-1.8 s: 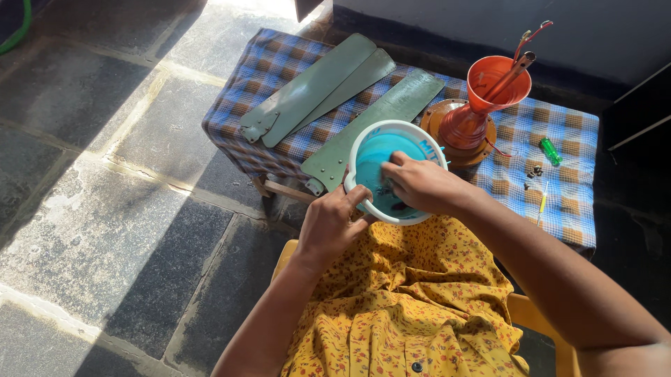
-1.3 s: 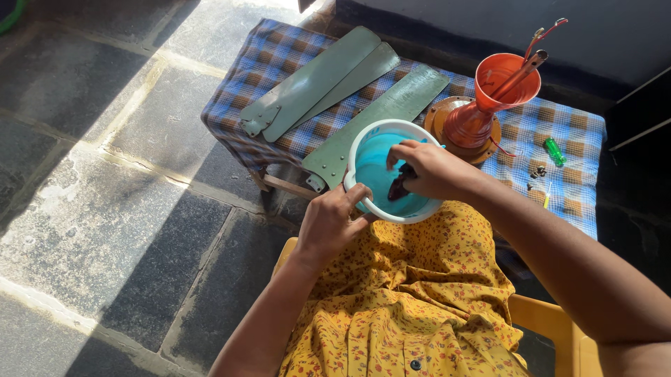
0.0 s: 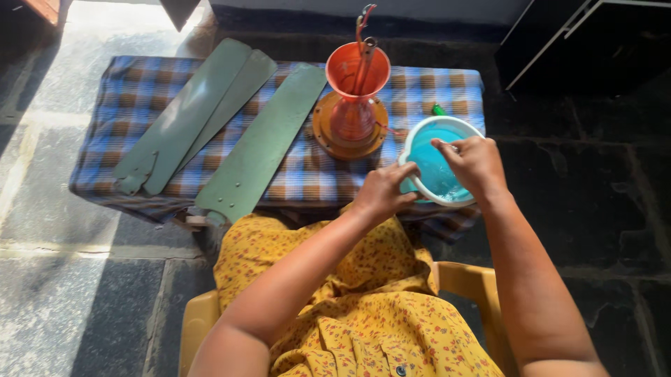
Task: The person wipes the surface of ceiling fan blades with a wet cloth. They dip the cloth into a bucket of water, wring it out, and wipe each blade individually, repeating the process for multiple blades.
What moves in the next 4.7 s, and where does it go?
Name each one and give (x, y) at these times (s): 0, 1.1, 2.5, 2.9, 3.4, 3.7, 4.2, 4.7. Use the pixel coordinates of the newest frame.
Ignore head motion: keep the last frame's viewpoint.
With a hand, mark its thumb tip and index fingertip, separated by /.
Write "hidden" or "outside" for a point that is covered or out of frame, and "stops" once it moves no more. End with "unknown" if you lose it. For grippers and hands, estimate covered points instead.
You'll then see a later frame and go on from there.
turquoise bucket with white rim: (442, 162) (490, 175) stops
dark maroon cloth: (453, 150) hidden (517, 166) (518, 168) (385, 155) (249, 185) (225, 175) (278, 144)
grey-green fan blade: (185, 115) (185, 115) (191, 113) (191, 118) (242, 163) (251, 167) (248, 170) (250, 156)
left hand: (418, 197)/(415, 174) (408, 180)/(408, 144) (145, 174)/(152, 176) (158, 164)/(154, 165) (196, 220)/(139, 196) (216, 216)/(221, 201) (214, 211)/(217, 216) (214, 209)/(216, 215)
right hand: (435, 144)/(446, 156) (494, 127)/(496, 150) (508, 156)/(506, 163) (512, 159)/(526, 144) (398, 159)/(390, 137) (249, 175)/(250, 168) (229, 126)/(229, 135) (326, 53)/(323, 55)

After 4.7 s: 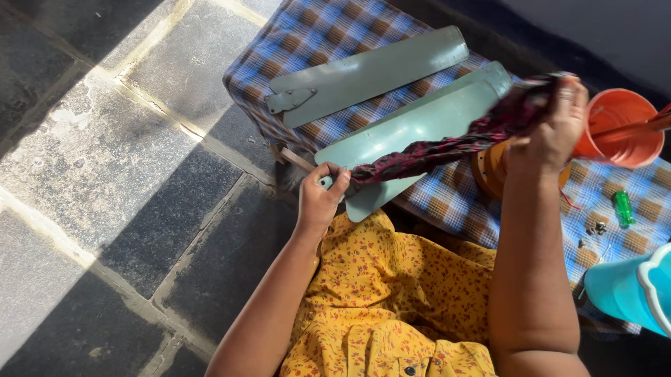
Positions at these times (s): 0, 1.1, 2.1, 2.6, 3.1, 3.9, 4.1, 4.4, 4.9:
dark maroon cloth: (451, 147) (409, 127) (319, 181) (320, 176) (341, 163) (416, 103) (458, 89) (479, 95) (433, 124)
grey-green fan blade: (409, 141) (393, 154) (393, 147) (394, 147) (398, 143) (387, 145) (382, 144) stops
left hand: (348, 174)/(345, 180) (316, 161)/(330, 153) (276, 162)/(312, 161) (282, 160)/(322, 164) (313, 159)/(333, 149) (302, 157)/(312, 150) (302, 155)/(313, 148) (297, 152)/(307, 145) (294, 153)/(304, 145)
right hand: (571, 78)/(562, 78) (393, 119)/(401, 91) (307, 206)/(293, 180) (312, 204)/(298, 181) (329, 191)/(320, 170) (413, 107)/(408, 100) (462, 88)/(461, 79) (483, 96)/(490, 85) (420, 130)/(445, 119)

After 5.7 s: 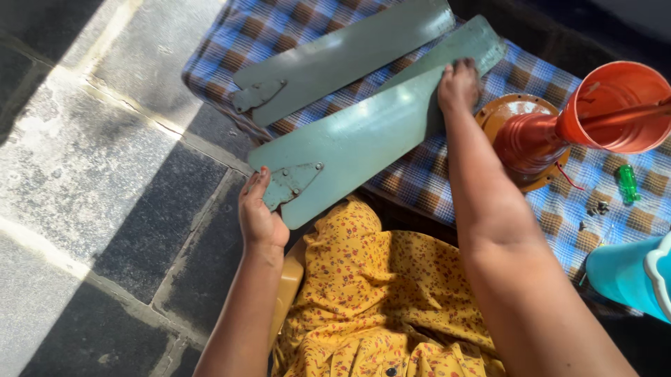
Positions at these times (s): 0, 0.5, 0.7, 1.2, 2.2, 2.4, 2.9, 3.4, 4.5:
dark maroon cloth: (457, 67) (329, 157) (274, 187) (266, 211) (371, 215) (360, 214) (320, 161) (302, 226) (382, 102)
grey-green fan blade: (348, 145) (370, 148) (365, 151) (373, 144) (385, 133) (362, 146) (367, 149) (358, 141) (351, 144)
left hand: (262, 168)/(275, 158) (255, 172)/(273, 159) (227, 181)/(268, 160) (235, 176)/(294, 168) (244, 200)/(293, 155) (275, 183)/(298, 163) (263, 178)/(298, 162) (230, 176)/(284, 177) (250, 170)/(284, 159)
right hand: (448, 63)/(457, 58) (326, 172)/(330, 144) (280, 198)/(268, 175) (281, 235)/(263, 219) (361, 199)/(363, 203) (347, 210)/(349, 204) (329, 168)/(312, 150) (289, 226)/(271, 218) (387, 114)/(375, 93)

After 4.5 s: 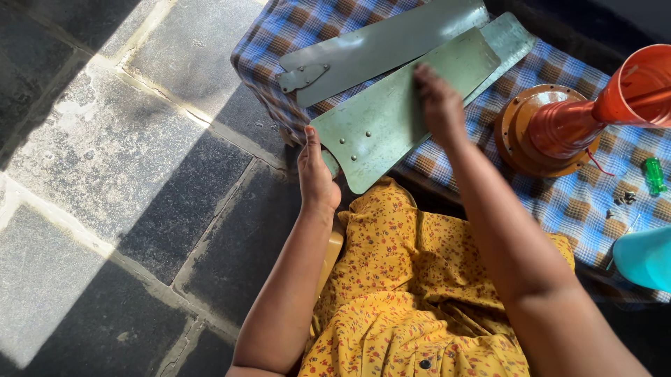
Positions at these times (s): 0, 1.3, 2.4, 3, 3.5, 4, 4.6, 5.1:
dark maroon cloth: (421, 80) (470, 48) (495, 57) (413, 96) (494, 50) (438, 101) (316, 155) (340, 186)
grey-green fan blade: (398, 109) (392, 108) (408, 111) (397, 115) (401, 111) (402, 122) (413, 114) (409, 115)
left hand: (306, 128)/(332, 124) (300, 126)/(322, 125) (329, 132)/(327, 123) (326, 134)/(327, 127) (328, 134)/(331, 131) (328, 131)/(329, 127) (278, 130)/(313, 127) (335, 139)/(333, 129)
right hand: (425, 91)/(415, 72) (476, 51)/(466, 35) (499, 64)/(505, 48) (415, 99)/(407, 84) (500, 58)/(506, 41) (440, 111)/(439, 89) (326, 165)/(311, 142) (353, 192)/(339, 185)

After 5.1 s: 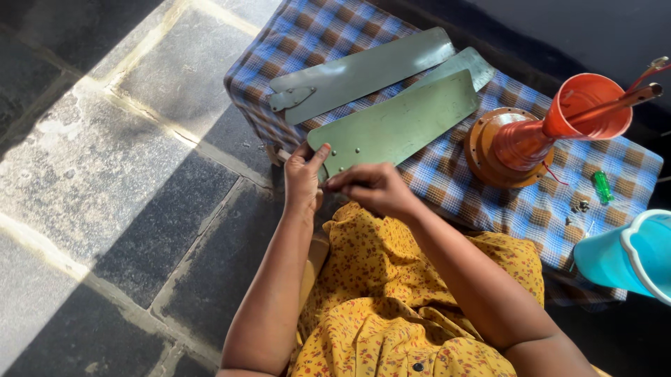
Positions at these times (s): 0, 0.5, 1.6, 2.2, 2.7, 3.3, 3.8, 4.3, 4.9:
dark maroon cloth: (331, 186) hidden (344, 114) hidden hidden hidden (475, 174) (475, 171) (477, 167)
grey-green fan blade: (393, 126) (366, 145) (392, 117) (387, 117) (389, 107) (393, 115) (454, 123) (453, 125) (513, 80)
left hand: (326, 146)/(325, 137) (350, 154)/(332, 136) (294, 135)/(308, 121) (294, 135)/(304, 125) (307, 141)/(311, 128) (307, 140)/(309, 129) (403, 170)/(414, 148) (365, 178)/(389, 161) (354, 181)/(355, 149)
right hand: (343, 192)/(330, 185) (376, 140)/(381, 137) (348, 133)/(340, 115) (402, 111)/(406, 95) (440, 75)/(439, 68) (435, 111)/(451, 101) (486, 165)/(482, 151) (480, 161)/(475, 151) (482, 159)/(478, 149)

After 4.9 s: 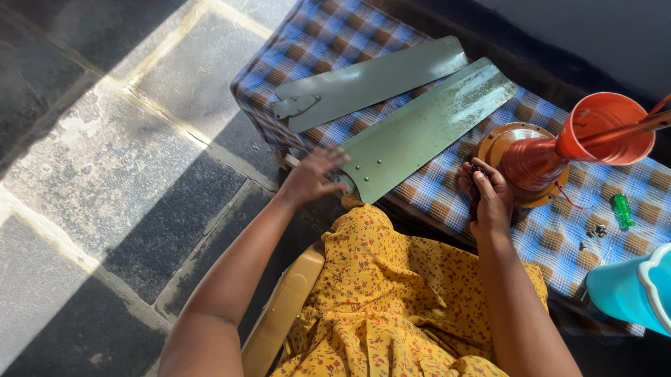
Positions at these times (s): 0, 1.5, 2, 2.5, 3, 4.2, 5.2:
dark maroon cloth: (474, 180) (620, 263) (669, 272) (622, 261) (610, 254) (645, 269) outside
grey-green fan blade: (370, 83) (391, 137) stops
left hand: (346, 191)/(347, 157) (341, 178)/(348, 171) (325, 157)/(333, 155) (323, 158)/(331, 156) (325, 156)/(330, 154) stops
right hand: (479, 172)/(476, 160) (634, 254)/(650, 255) outside (629, 273)/(622, 249) (602, 271)/(599, 246) (642, 241)/(641, 248) outside

